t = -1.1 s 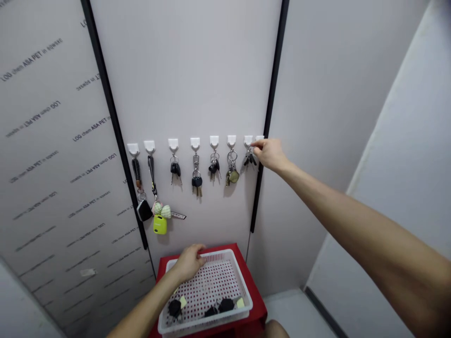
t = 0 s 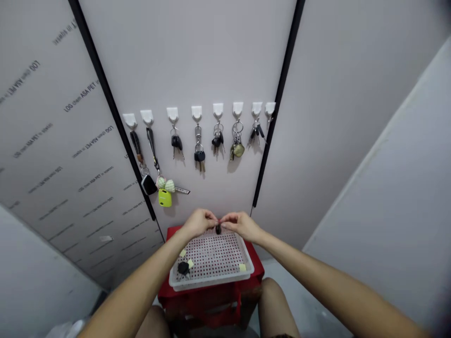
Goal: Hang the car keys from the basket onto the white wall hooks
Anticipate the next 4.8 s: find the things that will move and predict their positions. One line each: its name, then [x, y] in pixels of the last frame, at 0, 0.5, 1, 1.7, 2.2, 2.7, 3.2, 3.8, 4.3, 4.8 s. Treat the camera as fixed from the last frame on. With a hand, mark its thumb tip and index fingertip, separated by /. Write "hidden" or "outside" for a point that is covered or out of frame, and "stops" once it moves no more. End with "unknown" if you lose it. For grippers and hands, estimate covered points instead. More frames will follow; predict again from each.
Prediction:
black car fob with leather strap: [145, 177] [145, 177] [145, 177] [145, 177] [145, 177] [138, 156] [96, 138] [112, 141] [137, 134] [161, 187]
lime green fob with bow and strap: [164, 191] [164, 191] [164, 191] [164, 191] [164, 191] [161, 191] [116, 146] [125, 145] [129, 152] [198, 239]
small bunch of black keys: [176, 143] [176, 143] [176, 143] [176, 143] [176, 143] [174, 140] [173, 125] [175, 185] hidden hidden
pair of large black keys: [218, 227] [260, 158] [268, 131] stops
left hand: [218, 223]/[218, 226] [258, 161]/[260, 153] [225, 180]/[226, 174] [199, 180]/[179, 156] [178, 162]/[149, 129] [146, 154]/[145, 152] [122, 97]/[123, 112] [136, 95]/[133, 109] [140, 102]/[145, 118] [200, 219]/[201, 203]
right hand: [223, 226]/[220, 227] [265, 149]/[265, 152] [273, 123]/[272, 127] [217, 180]/[224, 152] [193, 166]/[203, 130] [174, 139]/[175, 134] [176, 111]/[175, 115] [179, 173]/[174, 175] [209, 220]/[203, 220] [217, 136]/[221, 130]

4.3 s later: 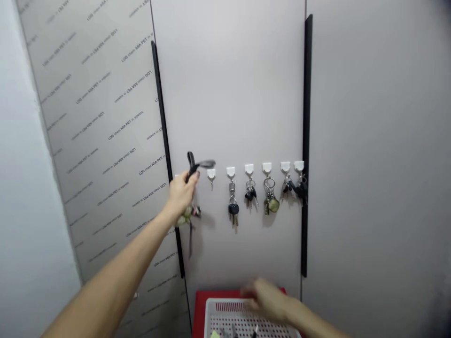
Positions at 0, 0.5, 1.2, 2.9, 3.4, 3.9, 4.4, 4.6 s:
black car fob with leather strap: [189, 195] [201, 246] [219, 323] stops
lime green fob with bow and strap: [187, 214] [236, 321] outside stops
keys with metal clip: [233, 205] [233, 205] [235, 173] outside stops
black keys on a ring: [250, 193] [250, 193] [242, 196] [267, 310] stops
keys with brass-colored tag: [271, 201] [271, 201] [271, 201] [282, 166] [279, 256] outside stops
bunch of black-headed keys: [288, 187] [288, 187] [288, 187] [276, 158] hidden hidden hidden hidden
pair of large black keys: [302, 190] [302, 190] [302, 190] [302, 190] [302, 190] [300, 184] [301, 163] [294, 181]
left hand: [197, 175]/[197, 183] [239, 289]/[238, 266] [231, 164]/[234, 167] [271, 148]/[275, 151] [257, 305]/[260, 301] [213, 304]/[214, 302] [218, 314]/[221, 312] [218, 318]/[221, 314]
right hand: [250, 293]/[242, 291] [253, 195]/[254, 188] [246, 188]/[243, 191] [285, 147]/[277, 150] [282, 245]/[277, 243] [305, 185]/[302, 185] [305, 154]/[307, 157] [299, 165]/[302, 168]

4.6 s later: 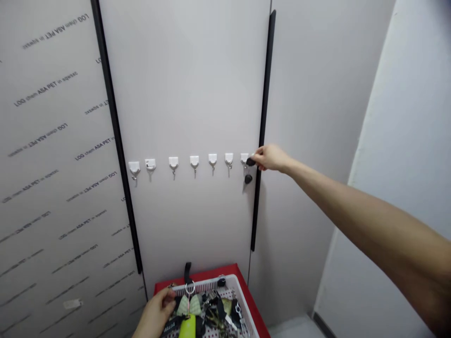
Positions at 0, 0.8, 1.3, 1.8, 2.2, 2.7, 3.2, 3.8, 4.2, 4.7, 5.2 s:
lime green fob with bow and strap: [188, 315] [188, 315] [188, 315] [188, 315] [188, 315] [184, 332] [183, 334] [186, 322] [155, 268] [119, 250] [133, 249]
pair of large black keys: [249, 170] [245, 175] [215, 297] hidden hidden hidden hidden hidden hidden hidden hidden
left hand: [173, 303]/[178, 299] [174, 305]/[177, 303] [173, 296]/[175, 294] [167, 193]/[173, 224] [170, 214]/[175, 243] [182, 308]/[185, 308] [190, 290]/[185, 297] [192, 277]/[190, 274] [162, 235]/[165, 233] [131, 202]/[129, 208] [138, 202]/[136, 208]
right hand: [254, 155]/[257, 158] [256, 168]/[253, 170] [218, 284]/[221, 290] [205, 188]/[202, 218] [196, 209]/[196, 238] [188, 296]/[189, 303] [187, 303]/[191, 316] [186, 258]/[185, 253] [149, 224]/[152, 219] [124, 184]/[129, 195] [137, 187]/[136, 196]

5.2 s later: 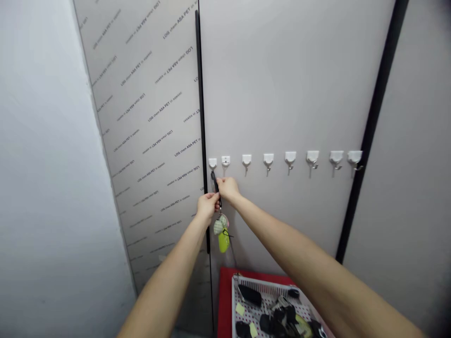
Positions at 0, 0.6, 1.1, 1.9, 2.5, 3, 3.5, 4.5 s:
black car fob with leather strap: [249, 295] [248, 291] [243, 289] [248, 219] [239, 213] stops
left hand: [220, 192]/[218, 197] [231, 258]/[231, 249] [240, 273]/[240, 277] [242, 197]/[244, 198] [236, 188]/[238, 196] [229, 208]/[224, 196] [274, 321]/[272, 301] [261, 308]/[265, 313]
right hand: [216, 179]/[215, 187] [246, 285]/[245, 287] [247, 302]/[240, 295] [234, 180]/[233, 170] [227, 174]/[227, 173] [246, 217]/[242, 212] [287, 322]/[279, 310] [294, 306]/[288, 302]

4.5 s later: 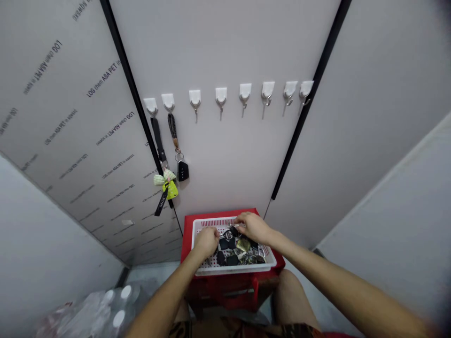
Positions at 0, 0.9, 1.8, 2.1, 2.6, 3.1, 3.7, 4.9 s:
small bunch of black keys: hidden hidden [220, 248] [220, 248] [220, 248] [216, 249] [215, 203] [221, 130]
bunch of black-headed keys: [233, 232] [210, 207] [197, 127] [194, 121] [197, 128] stops
left hand: [216, 238]/[219, 240] [209, 205]/[212, 204] [189, 127]/[188, 123] [185, 122]/[186, 118] [193, 165]/[193, 155] [210, 254]/[213, 246] [212, 207]/[212, 200] [224, 214]/[228, 204]
right hand: [240, 230]/[236, 228] [219, 201]/[215, 195] [196, 111]/[196, 116] [196, 106]/[195, 112] [209, 139]/[204, 138] [220, 251]/[217, 245] [219, 197]/[220, 201] [240, 203]/[234, 204]

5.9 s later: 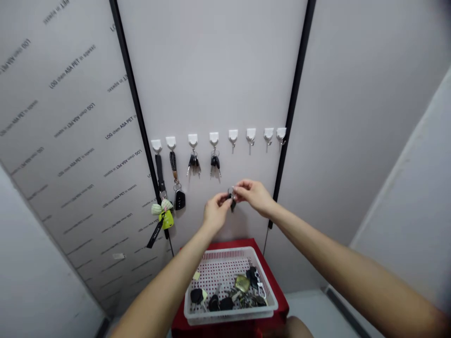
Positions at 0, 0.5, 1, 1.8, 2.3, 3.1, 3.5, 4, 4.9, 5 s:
keys with metal clip: [254, 279] [254, 279] [254, 279] [252, 275] [247, 272] [252, 168] stops
black keys on a ring: [232, 198] [232, 158] [234, 162] stops
keys with brass-colored tag: [242, 285] [242, 285] [242, 285] [242, 285] [242, 285] [242, 285] [242, 285] [242, 290] [238, 275] [239, 264]
left hand: [231, 201]/[231, 195] [235, 170]/[230, 156] [233, 247]/[234, 233] [237, 287]/[238, 277] [241, 276]/[244, 268] [255, 182]/[253, 170] [228, 266]/[230, 256] [233, 297]/[233, 286] [227, 262]/[230, 262] [230, 256]/[232, 256]
right hand: [233, 189]/[235, 191] [236, 147]/[238, 149] [247, 233]/[240, 232] [254, 268]/[252, 268] [248, 261]/[246, 264] [254, 153]/[251, 156] [243, 251]/[236, 244] [242, 270]/[238, 273] [247, 266]/[239, 263] [250, 253]/[245, 254]

